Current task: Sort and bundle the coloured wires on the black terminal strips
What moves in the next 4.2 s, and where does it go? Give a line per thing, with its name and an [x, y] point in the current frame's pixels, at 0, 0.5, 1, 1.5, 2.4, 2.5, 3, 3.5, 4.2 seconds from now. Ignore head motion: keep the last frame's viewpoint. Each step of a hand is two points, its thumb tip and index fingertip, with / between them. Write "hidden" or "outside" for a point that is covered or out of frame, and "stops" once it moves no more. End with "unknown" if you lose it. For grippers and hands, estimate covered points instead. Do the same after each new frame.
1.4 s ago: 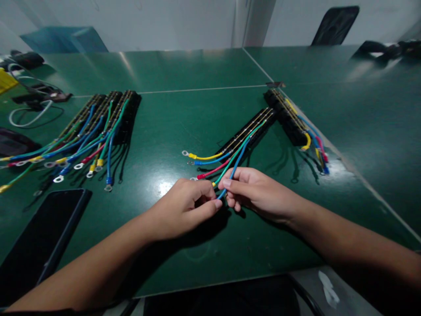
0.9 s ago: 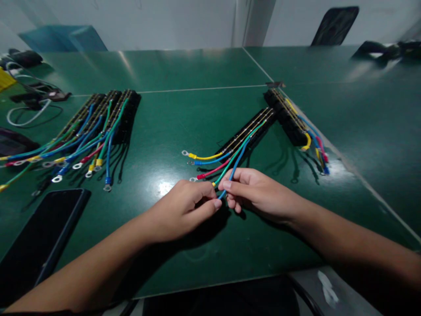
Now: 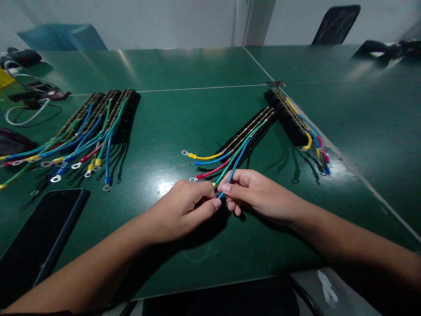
left hand: [219, 203]/[210, 212] [224, 211]/[213, 206] [227, 219]/[222, 207] [230, 219]/[221, 207] [224, 205]/[219, 204] [223, 204]/[219, 204] [223, 200]/[217, 201] [225, 204]/[218, 202] [226, 209]/[218, 206]
right hand: [219, 187]/[219, 194] [218, 185]/[222, 195] [220, 189]/[224, 196] [219, 189]/[224, 197] [216, 188]/[224, 197] [216, 188]/[222, 198] [216, 189]/[222, 198] [216, 191]/[222, 202] [215, 192]/[221, 202]

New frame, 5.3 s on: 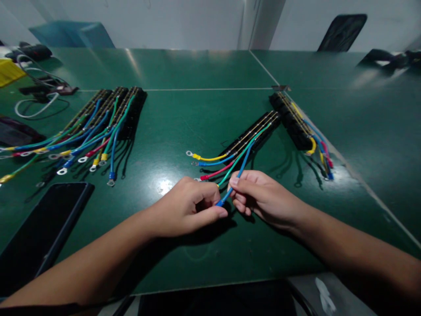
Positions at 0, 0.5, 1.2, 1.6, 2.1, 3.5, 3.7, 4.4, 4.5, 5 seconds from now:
left hand: [227, 213]/[213, 215] [229, 217]/[215, 210] [223, 207]/[215, 204] [222, 203]/[213, 206] [223, 204]/[213, 206] [225, 208]/[216, 211] [225, 207]/[216, 211] [225, 206]/[216, 211] [227, 210]/[216, 211] [227, 210]/[215, 210]
right hand: [227, 182]/[233, 195] [227, 180]/[233, 193] [226, 180]/[228, 192] stops

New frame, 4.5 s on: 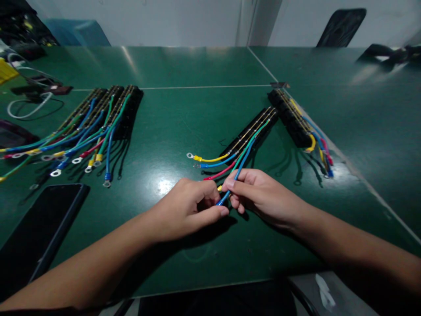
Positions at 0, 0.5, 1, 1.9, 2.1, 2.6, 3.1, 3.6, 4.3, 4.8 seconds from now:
left hand: [225, 210]/[215, 211] [225, 210]/[213, 210] [224, 205]/[213, 211] [226, 209]/[214, 211] [222, 202]/[214, 212] [224, 201]/[212, 210] [230, 206]/[213, 210] [226, 194]/[230, 211] [227, 193]/[222, 212] [225, 196]/[225, 211]
right hand: [223, 184]/[224, 191] [223, 184]/[224, 191] [223, 184]/[224, 191] [223, 184]/[224, 191] [223, 186]/[224, 192] [222, 183]/[226, 193] [224, 180]/[231, 192] [229, 176]/[233, 191] [230, 174]/[238, 191] [228, 176]/[238, 193]

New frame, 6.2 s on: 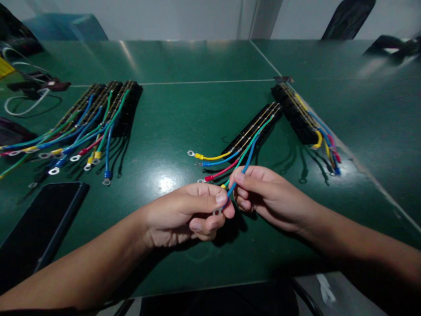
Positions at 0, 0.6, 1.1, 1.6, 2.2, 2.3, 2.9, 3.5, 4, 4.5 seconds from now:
left hand: [229, 198]/[231, 215] [232, 200]/[230, 212] [233, 202]/[224, 215] [234, 203]/[227, 214] [235, 203]/[237, 216] [234, 204]/[232, 215] [238, 203]/[238, 215] stops
right hand: [232, 175]/[240, 191] [231, 176]/[237, 193] [230, 179]/[235, 193] [228, 181]/[230, 192] [227, 181]/[230, 196] [227, 181]/[230, 194] stops

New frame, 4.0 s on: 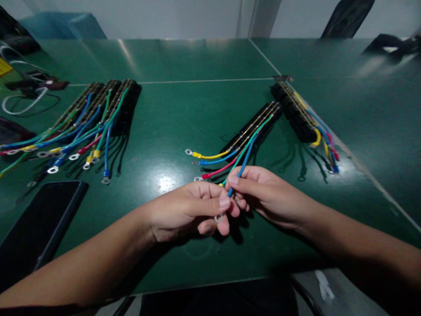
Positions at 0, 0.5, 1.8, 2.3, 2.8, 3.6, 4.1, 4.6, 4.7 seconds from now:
left hand: [236, 200]/[237, 214] [237, 200]/[232, 214] [235, 199]/[233, 214] [237, 205]/[227, 209] [230, 214]/[217, 208] [221, 204]/[214, 206] [221, 203]/[215, 206] [220, 204]/[215, 204] [221, 207]/[213, 205]

